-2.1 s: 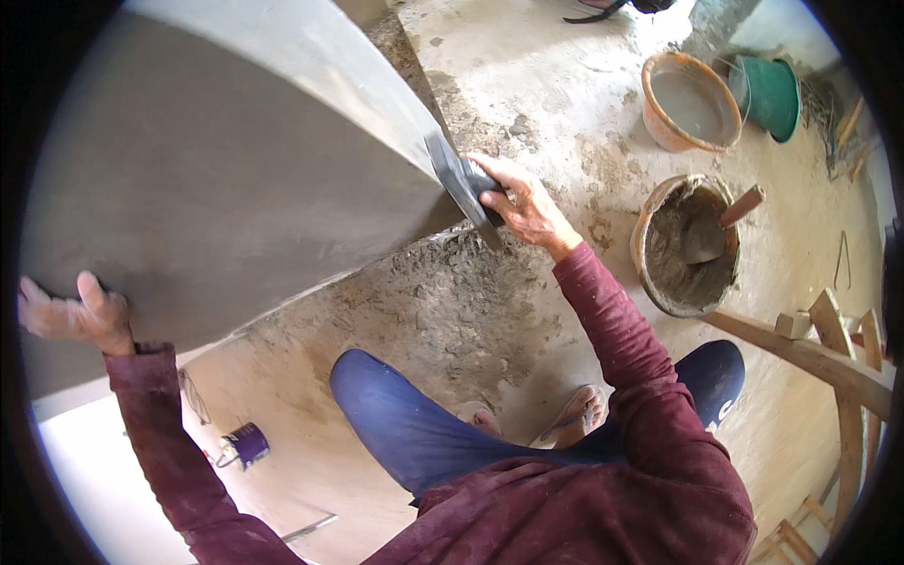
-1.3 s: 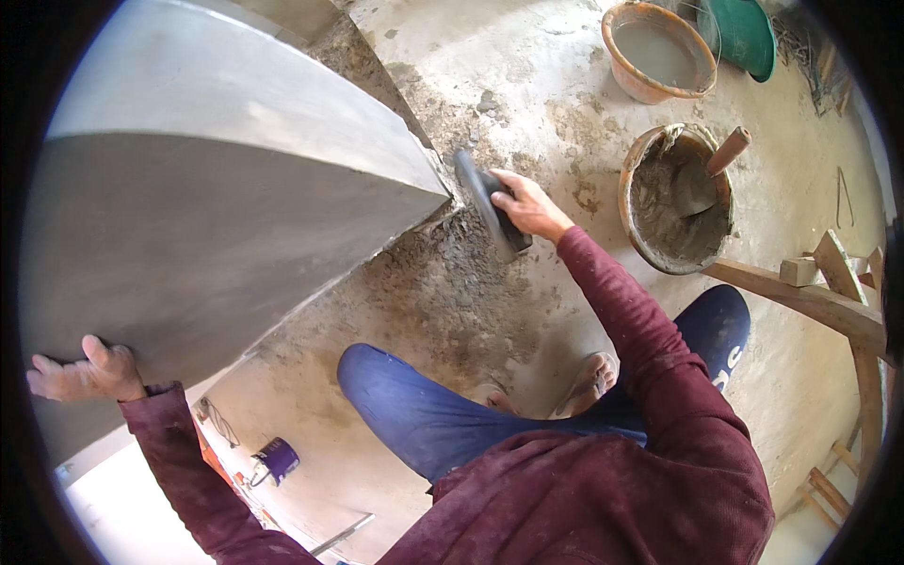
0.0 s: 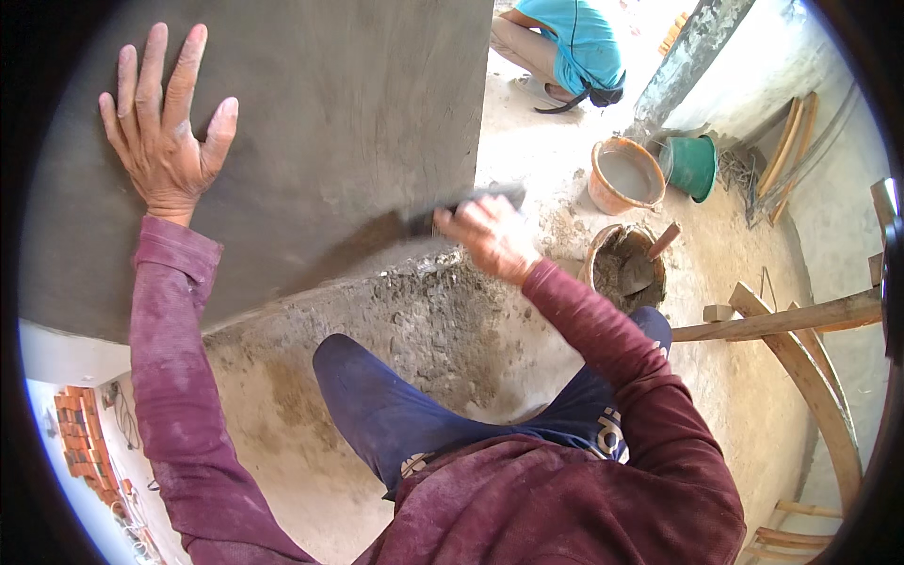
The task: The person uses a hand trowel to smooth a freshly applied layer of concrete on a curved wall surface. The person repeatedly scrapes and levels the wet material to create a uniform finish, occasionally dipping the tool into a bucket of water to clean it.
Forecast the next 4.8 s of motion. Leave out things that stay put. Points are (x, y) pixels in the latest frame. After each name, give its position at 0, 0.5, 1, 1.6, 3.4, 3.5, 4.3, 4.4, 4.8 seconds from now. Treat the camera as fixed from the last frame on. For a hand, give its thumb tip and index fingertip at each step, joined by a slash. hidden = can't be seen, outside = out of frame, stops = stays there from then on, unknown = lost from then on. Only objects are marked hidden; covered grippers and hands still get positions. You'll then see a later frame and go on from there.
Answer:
black plastering float trowel: (459, 212) (467, 213) (466, 152) (459, 246) (472, 204) (472, 193) (459, 257) (487, 209) (464, 268)
right hand: (479, 233)/(446, 212) (485, 237)/(450, 218) (486, 192)/(448, 164) (464, 267)/(435, 255) (488, 227)/(469, 209) (487, 218)/(463, 199) (458, 272)/(435, 265) (481, 232)/(459, 217) (465, 286)/(442, 276)

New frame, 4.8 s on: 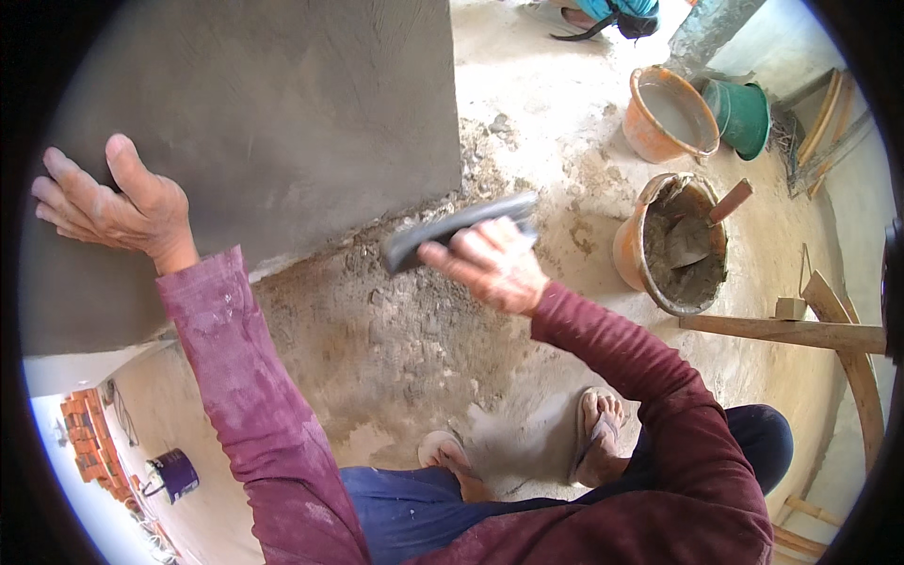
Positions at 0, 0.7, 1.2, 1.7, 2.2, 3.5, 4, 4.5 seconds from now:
black plastering float trowel: (459, 230) (462, 187) (518, 215) (487, 164) (525, 154) (462, 186) (479, 201) (447, 207)
right hand: (462, 256)/(423, 244) (457, 225)/(418, 208) (520, 197)/(516, 160) (504, 98)/(475, 104) (539, 111)/(528, 100) (464, 226)/(425, 200) (479, 235)/(446, 216) (449, 240)/(404, 222)

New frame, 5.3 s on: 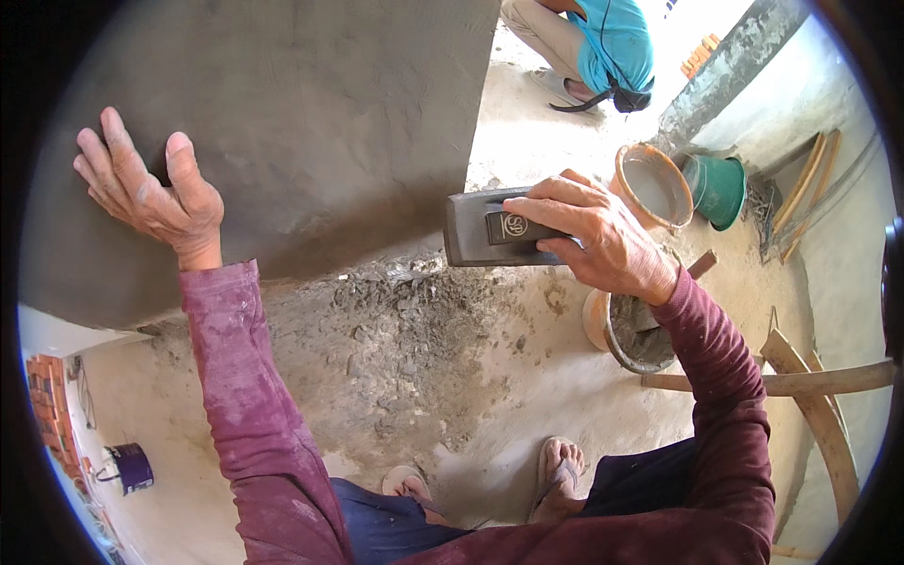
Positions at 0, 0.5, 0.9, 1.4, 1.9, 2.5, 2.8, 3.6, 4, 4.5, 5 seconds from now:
black plastering float trowel: (508, 227) (508, 202) (440, 239) (475, 199) (465, 154) (458, 164) (474, 253) (429, 204) (449, 159) (510, 162) (482, 250)
left hand: (181, 127)/(116, 102) (179, 129)/(116, 102) (179, 130)/(115, 102) (177, 127)/(116, 101) (164, 143)/(109, 115) (161, 145)/(106, 118) (165, 138)/(105, 113) (164, 140)/(107, 113) (171, 139)/(112, 113) (166, 138)/(107, 113) (158, 147)/(146, 119)
right hand: (550, 243)/(512, 203) (553, 220)/(512, 178) (490, 262)/(442, 231) (468, 242)/(437, 221) (487, 170)/(480, 115) (480, 166)/(470, 119) (482, 282)/(489, 249) (435, 252)/(406, 226) (453, 217)/(428, 173) (516, 187)/(522, 123) (487, 234)/(485, 207)

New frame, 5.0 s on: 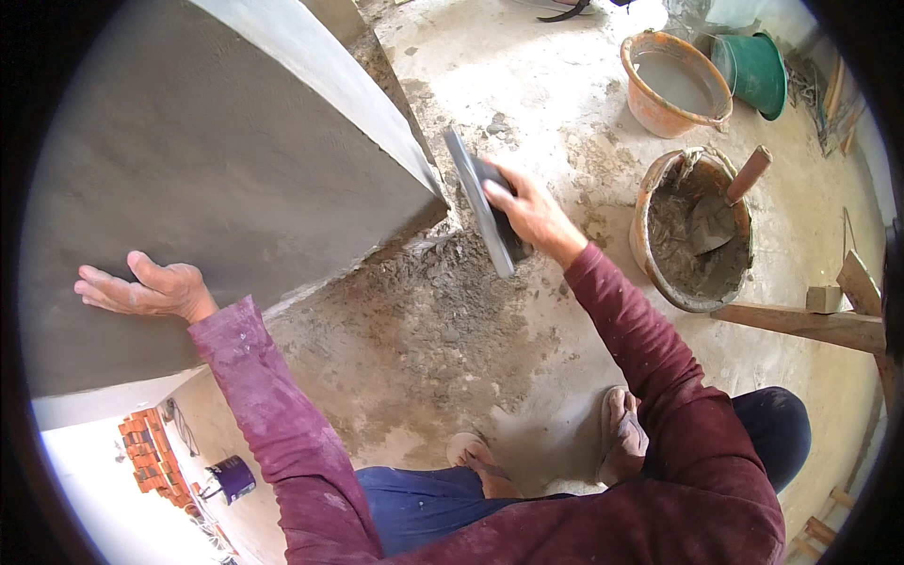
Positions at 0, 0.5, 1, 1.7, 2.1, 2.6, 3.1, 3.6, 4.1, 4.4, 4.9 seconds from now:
black plastering float trowel: (484, 202) (501, 234) (424, 152) (407, 142) (419, 197) (385, 175) (402, 212) (391, 117) outside (389, 114) hidden
left hand: (138, 249)/(118, 237) (140, 235)/(94, 243) (148, 227)/(94, 241) (142, 233)/(91, 244) (143, 229)/(92, 241) (146, 233)/(95, 244) (144, 238)/(96, 246) (139, 250)/(91, 260) (143, 248)/(94, 258) (145, 242)/(97, 254) (149, 234)/(103, 243)
right hand: (481, 185)/(478, 153) (490, 214)/(490, 185) (485, 176)/(427, 129) (454, 177)/(390, 152) (456, 223)/(396, 215) (452, 201)/(373, 192) (453, 236)/(401, 189) (396, 118)/(374, 54) outside (382, 85)/(376, 43) unknown

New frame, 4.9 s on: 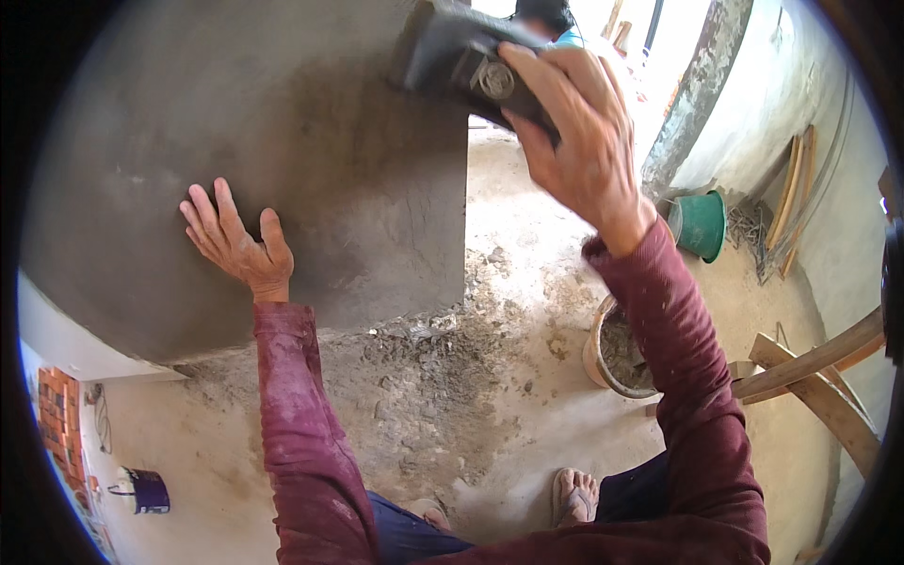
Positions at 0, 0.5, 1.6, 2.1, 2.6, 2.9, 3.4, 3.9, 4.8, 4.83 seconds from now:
black plastering float trowel: (487, 71) (454, 200) (480, 274) (479, 139) (457, 215) (466, 299) (504, 199) (512, 272) (463, 283) (457, 299)
right hand: (534, 120)/(507, 66) (484, 244)/(442, 206) (486, 265)/(484, 238) (515, 175)/(495, 130) (488, 262)/(458, 229) (477, 324)/(449, 304) (507, 190)/(507, 146) (519, 300)/(527, 263) (466, 311)/(443, 297) (462, 322)/(439, 311)

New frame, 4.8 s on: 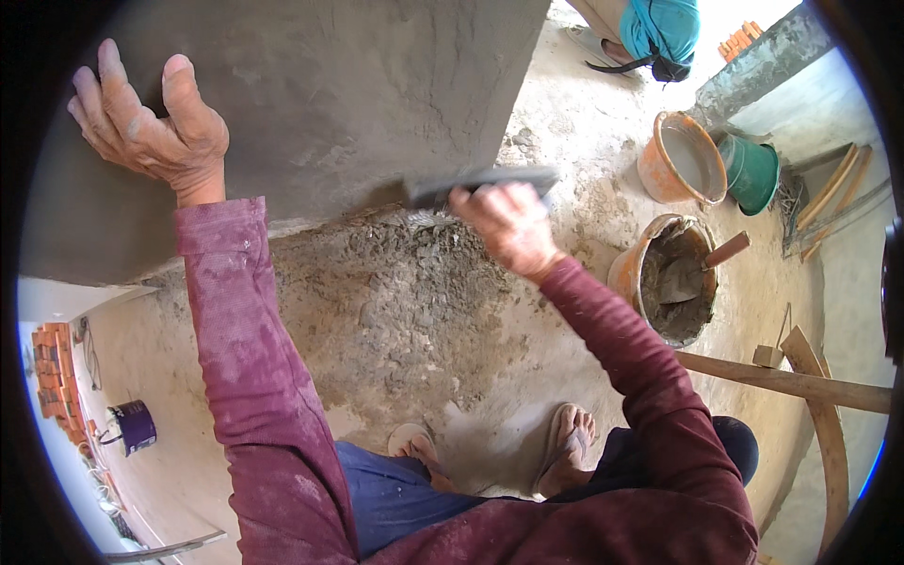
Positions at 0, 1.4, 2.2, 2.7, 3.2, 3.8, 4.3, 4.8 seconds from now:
black plastering float trowel: (477, 185) (706, 217) (407, 185) (361, 136) (378, 130) (345, 106) (416, 193) (376, 162)
left hand: (178, 55)/(126, 38) outside/(347, 556) (147, 474)/(181, 442) (131, 444)/(165, 428) (124, 403)/(162, 387) (145, 442)/(190, 423) (128, 434)/(165, 420) (139, 425)/(172, 412)
right hand: (480, 215)/(453, 198) (722, 208)/(712, 201) (434, 180)/(431, 203) (395, 147)/(431, 168) (412, 138)/(439, 156) (380, 126)/(414, 142) (445, 207)/(455, 213) (414, 174)/(440, 185)

